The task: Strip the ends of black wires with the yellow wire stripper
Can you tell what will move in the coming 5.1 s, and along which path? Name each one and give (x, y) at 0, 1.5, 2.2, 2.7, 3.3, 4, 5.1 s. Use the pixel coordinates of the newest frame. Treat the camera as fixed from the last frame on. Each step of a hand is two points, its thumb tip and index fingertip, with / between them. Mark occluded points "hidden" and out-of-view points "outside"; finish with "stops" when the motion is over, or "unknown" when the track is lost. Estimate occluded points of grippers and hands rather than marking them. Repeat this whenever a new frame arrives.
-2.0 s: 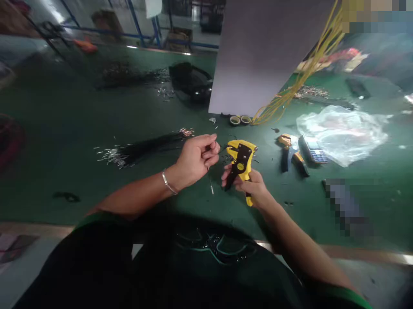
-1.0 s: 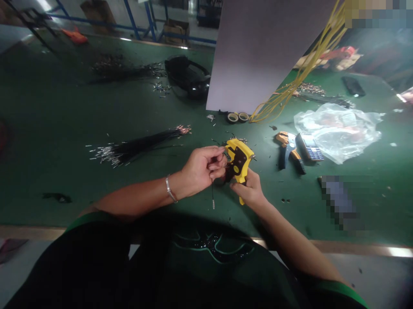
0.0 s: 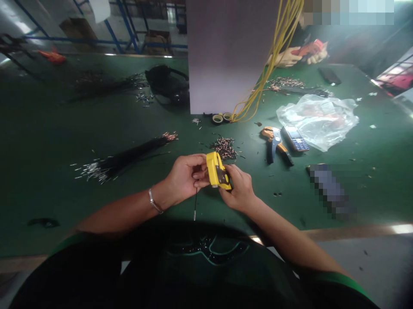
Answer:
yellow and black wire stripper: (219, 173) (221, 165) (220, 168) (219, 166) (219, 165) (217, 166) (224, 164)
single black wire: (196, 191) (198, 184) (195, 175) (198, 172) (198, 173) (197, 174) (191, 167)
left hand: (208, 164)/(203, 164) (211, 159)/(207, 164) (213, 154)/(210, 161) (212, 151)/(209, 158) (213, 152)/(210, 159) (212, 150)/(207, 158) (205, 144)/(198, 151)
right hand: (222, 185)/(219, 169) (220, 181)/(222, 178) (216, 183)/(217, 177) (212, 180)/(215, 174) (213, 182)/(215, 175) (213, 182)/(215, 175) (221, 182)/(217, 173)

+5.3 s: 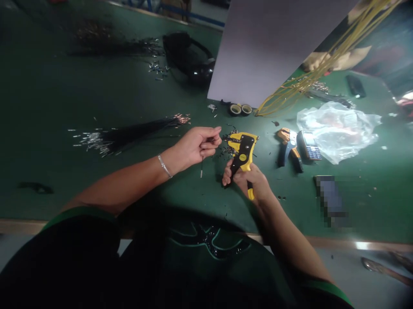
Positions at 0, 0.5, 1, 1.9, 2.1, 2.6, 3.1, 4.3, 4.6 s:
yellow and black wire stripper: (243, 157) (242, 157) (241, 157) (242, 157) (242, 156) (254, 153) (256, 154) (253, 155) (249, 156)
single black wire: (203, 154) (208, 158) (209, 163) (211, 167) (210, 167) (211, 166) (215, 172) (209, 160) (206, 171)
left hand: (222, 130)/(216, 137) (225, 134)/(220, 141) (227, 138)/(219, 146) (228, 142)/(220, 148) (229, 143)/(222, 150) (228, 144)/(222, 151) (234, 155)/(227, 161) (213, 158)/(212, 162) (205, 172)/(205, 175)
right hand: (236, 177)/(231, 165) (230, 175)/(228, 161) (229, 177)/(225, 166) (229, 178)/(227, 173) (230, 177)/(228, 172) (236, 171)/(236, 158) (236, 169)/(239, 160) (235, 169)/(237, 160) (233, 171)/(234, 161)

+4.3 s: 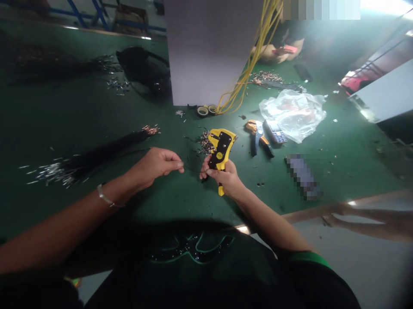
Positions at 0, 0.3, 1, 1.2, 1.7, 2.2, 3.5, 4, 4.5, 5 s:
yellow and black wire stripper: (220, 154) (217, 156) (214, 157) (214, 156) (211, 158) (206, 161) (203, 173) (202, 175) stops
single black wire: (181, 168) (181, 179) (187, 178) (185, 178) (177, 167) (159, 152) (160, 160) (162, 161) (162, 162) (161, 165)
left hand: (184, 165)/(183, 169) (180, 181)/(182, 183) (186, 177)/(189, 181) (185, 178)/(186, 182) (178, 166)/(177, 166) (161, 152)/(157, 150) (156, 158)/(156, 158) (159, 158)/(158, 158) (156, 161)/(157, 160) (156, 163)/(157, 162)
right hand: (206, 171)/(207, 161) (204, 174)/(206, 164) (202, 175)/(203, 165) (203, 174)/(204, 164) (202, 178)/(202, 167) (200, 186)/(197, 169) (202, 200)/(192, 189) (201, 202)/(193, 193) (201, 203)/(195, 196) (199, 203)/(197, 200)

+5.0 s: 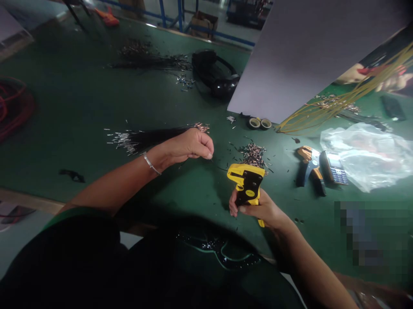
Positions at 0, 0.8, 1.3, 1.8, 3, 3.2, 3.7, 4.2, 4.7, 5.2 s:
yellow and black wire stripper: (248, 188) (244, 192) (255, 184) (246, 186) (239, 182) (249, 181) (255, 173) (263, 172) (273, 169) (275, 169)
single black wire: (213, 160) (214, 156) (221, 135) (219, 130) (214, 127) (215, 125) (220, 142) (229, 152) (226, 163) (220, 150)
left hand: (208, 158)/(211, 157) (212, 154)/(213, 154) (219, 137)/(216, 148) (226, 137)/(233, 137) (221, 139)/(226, 141) (221, 138)/(225, 139) (231, 152)/(237, 156) (236, 167)/(237, 166) (233, 185)/(231, 182) (226, 168)/(225, 164)
right hand: (239, 211)/(235, 206) (229, 209)/(234, 210) (236, 198)/(241, 200) (230, 201)/(236, 204) (230, 202)/(236, 201) (236, 200)/(237, 197) (237, 191)/(236, 182) (239, 187)/(242, 181) (246, 185)/(251, 178) (249, 183)/(254, 176)

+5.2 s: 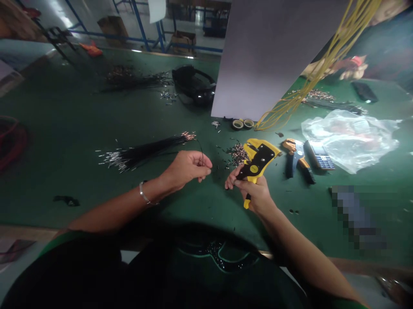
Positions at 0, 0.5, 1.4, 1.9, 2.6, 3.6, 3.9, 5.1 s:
yellow and black wire stripper: (256, 166) (240, 170) (234, 173) (222, 183) (224, 184) (223, 180) (225, 178) (237, 175)
single black wire: (203, 155) (197, 149) (205, 157) (207, 155) (205, 154) (204, 155) (204, 154) (191, 145)
left hand: (211, 172)/(210, 168) (206, 165)/(206, 161) (212, 178)/(217, 173) (214, 179)/(212, 181) (210, 177)/(213, 180) (210, 179)/(220, 178) (210, 178)/(219, 177) (202, 160)/(206, 157)
right hand: (234, 183)/(238, 176) (225, 191)/(224, 179) (225, 190)/(222, 181) (228, 192)/(224, 177) (232, 188)/(229, 180) (234, 187)/(233, 188) (233, 187)/(234, 189) (229, 197)/(226, 189)

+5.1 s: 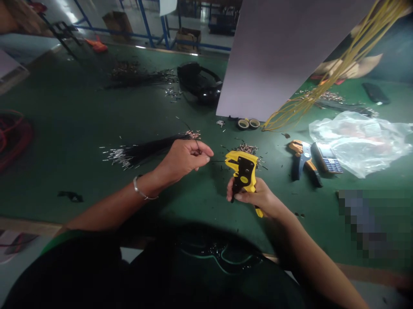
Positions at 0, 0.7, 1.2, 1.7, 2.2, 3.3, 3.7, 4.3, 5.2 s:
yellow and black wire stripper: (244, 176) (240, 180) (241, 181) (236, 184) (229, 186) (227, 188) (230, 184) (231, 192) (240, 192)
single black wire: (197, 144) (199, 145) (198, 145) (194, 141) (200, 141) (202, 143) (206, 148) (207, 150) (210, 153)
left hand: (208, 159)/(212, 157) (209, 161)/(213, 159) (208, 161)/(213, 158) (208, 156)/(208, 150) (203, 137)/(208, 137) (208, 148)/(208, 151) (211, 151)/(209, 156) (214, 154)/(211, 159) (217, 158)/(213, 163)
right hand: (235, 198)/(232, 189) (233, 203)/(229, 196) (232, 202)/(232, 198) (226, 203)/(231, 200) (225, 205)/(226, 201) (223, 213)/(224, 207) (226, 210)/(225, 202) (232, 219)/(232, 212) (242, 224)/(236, 213)

